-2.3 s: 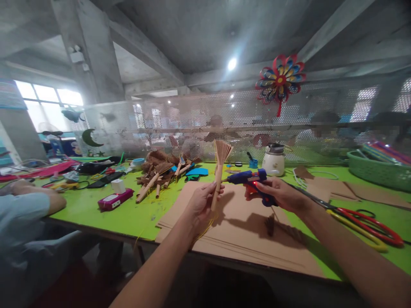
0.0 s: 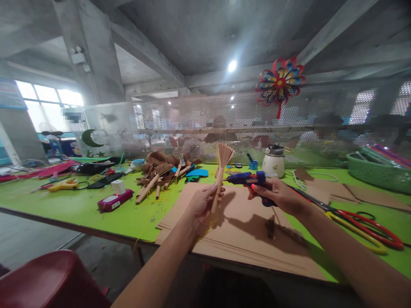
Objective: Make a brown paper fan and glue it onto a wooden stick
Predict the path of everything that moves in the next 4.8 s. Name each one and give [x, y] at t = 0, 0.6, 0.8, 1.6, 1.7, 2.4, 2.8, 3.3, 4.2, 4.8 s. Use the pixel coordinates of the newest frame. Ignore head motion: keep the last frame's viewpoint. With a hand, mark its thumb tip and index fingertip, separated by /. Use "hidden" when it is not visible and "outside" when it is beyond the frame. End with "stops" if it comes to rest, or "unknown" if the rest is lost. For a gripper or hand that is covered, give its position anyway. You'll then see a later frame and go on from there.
blue hot glue gun: [249, 179] [248, 181] [249, 180] [249, 192] [250, 192] [239, 202] stops
small dark brown pleated paper fan: [271, 228] [271, 228] [271, 228] [271, 228] [271, 228] [271, 229] [258, 213] [222, 193] [225, 198] [235, 175]
right hand: [253, 188]/[253, 196] [253, 190]/[252, 196] [253, 189]/[252, 196] [252, 199]/[252, 195] [251, 200]/[254, 196] [269, 225]/[285, 234] [264, 224]/[271, 228] [230, 204]/[235, 208] [229, 204]/[231, 206] [234, 181]/[235, 182]

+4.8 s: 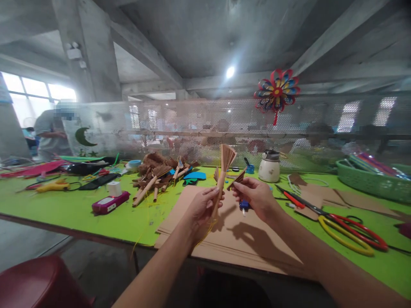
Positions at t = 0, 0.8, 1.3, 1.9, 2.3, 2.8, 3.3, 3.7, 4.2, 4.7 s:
right hand: [236, 185]/[236, 186] [233, 185]/[234, 186] [232, 185]/[235, 187] [233, 185]/[234, 185] [234, 185]/[235, 187] [232, 190]/[232, 188] [228, 194]/[223, 191] [227, 197]/[221, 196] stops

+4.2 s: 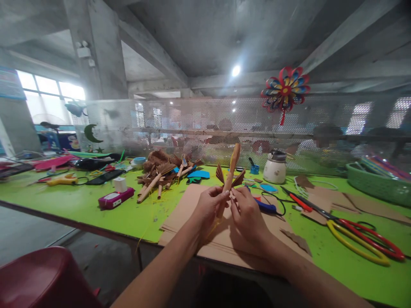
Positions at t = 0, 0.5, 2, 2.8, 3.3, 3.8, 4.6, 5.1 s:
small dark brown pleated paper fan: [239, 179] [238, 178] [232, 170] [232, 173] [231, 173] [237, 176] [237, 181] [237, 176]
left hand: [230, 193]/[229, 193] [231, 193]/[230, 192] [226, 187]/[227, 185] [228, 186]/[229, 190] [225, 185]/[227, 191] [228, 188]/[231, 191] stops
right hand: [233, 200]/[226, 198] [234, 197]/[228, 195] [221, 209]/[225, 217] [222, 209]/[224, 217] [224, 210]/[224, 212] [241, 185]/[233, 181] [237, 186]/[236, 189] [245, 184]/[243, 179]

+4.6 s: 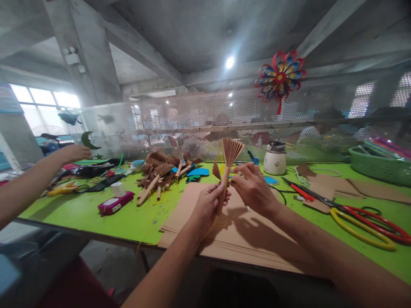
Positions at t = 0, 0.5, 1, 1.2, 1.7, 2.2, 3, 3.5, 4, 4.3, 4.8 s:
small dark brown pleated paper fan: [233, 177] [233, 172] [233, 172] [234, 172] [236, 174] [231, 172] [235, 168] [232, 171] stops
left hand: [226, 185]/[229, 189] [225, 185]/[227, 189] [224, 185]/[228, 188] [224, 184]/[228, 188] [228, 186]/[230, 190] [225, 184]/[228, 188] [221, 182]/[226, 184] [220, 178]/[221, 179] [220, 179]/[219, 181] [219, 180]/[219, 179] [221, 181]/[221, 177]
right hand: [234, 182]/[233, 185] [242, 180]/[239, 175] [235, 186]/[232, 188] [232, 188]/[226, 189] [233, 191]/[227, 192] [236, 187]/[232, 190] [220, 198]/[224, 206] [220, 201]/[224, 210] stops

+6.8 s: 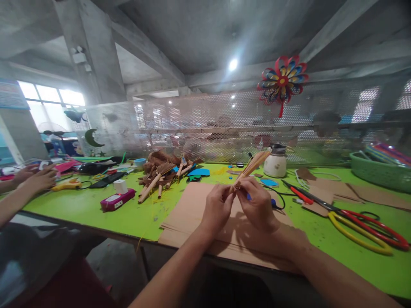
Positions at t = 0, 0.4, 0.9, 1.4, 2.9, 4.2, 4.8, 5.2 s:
brown stick with pleated paper fan top: [244, 175] [237, 176] [234, 176] [239, 176] [236, 178] [222, 174] [226, 177] [220, 177]
blue hot glue gun: [271, 203] [271, 203] [271, 203] [271, 203] [271, 203] [271, 203] [248, 193] [256, 174]
small dark brown pleated paper fan: hidden [247, 183] [248, 183] [245, 183] [237, 188] hidden hidden hidden
left hand: [233, 195]/[234, 192] [233, 192]/[232, 192] [230, 192]/[229, 190] [231, 194]/[232, 192] [229, 195]/[231, 193] [220, 188]/[219, 187] [221, 189]/[222, 189] [217, 189]/[218, 188]

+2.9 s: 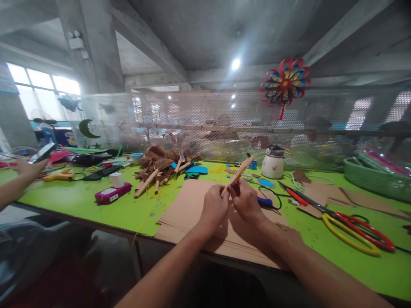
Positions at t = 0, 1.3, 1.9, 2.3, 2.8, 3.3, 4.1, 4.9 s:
brown stick with pleated paper fan top: [236, 176] [221, 172] [225, 175] [219, 176] [224, 175] stops
blue hot glue gun: [262, 201] [262, 201] [247, 192] [258, 173] [245, 182] stops
left hand: [228, 193]/[229, 191] [219, 186]/[218, 185] [220, 187]/[220, 187] [216, 187]/[217, 186] [223, 183]/[222, 191] stops

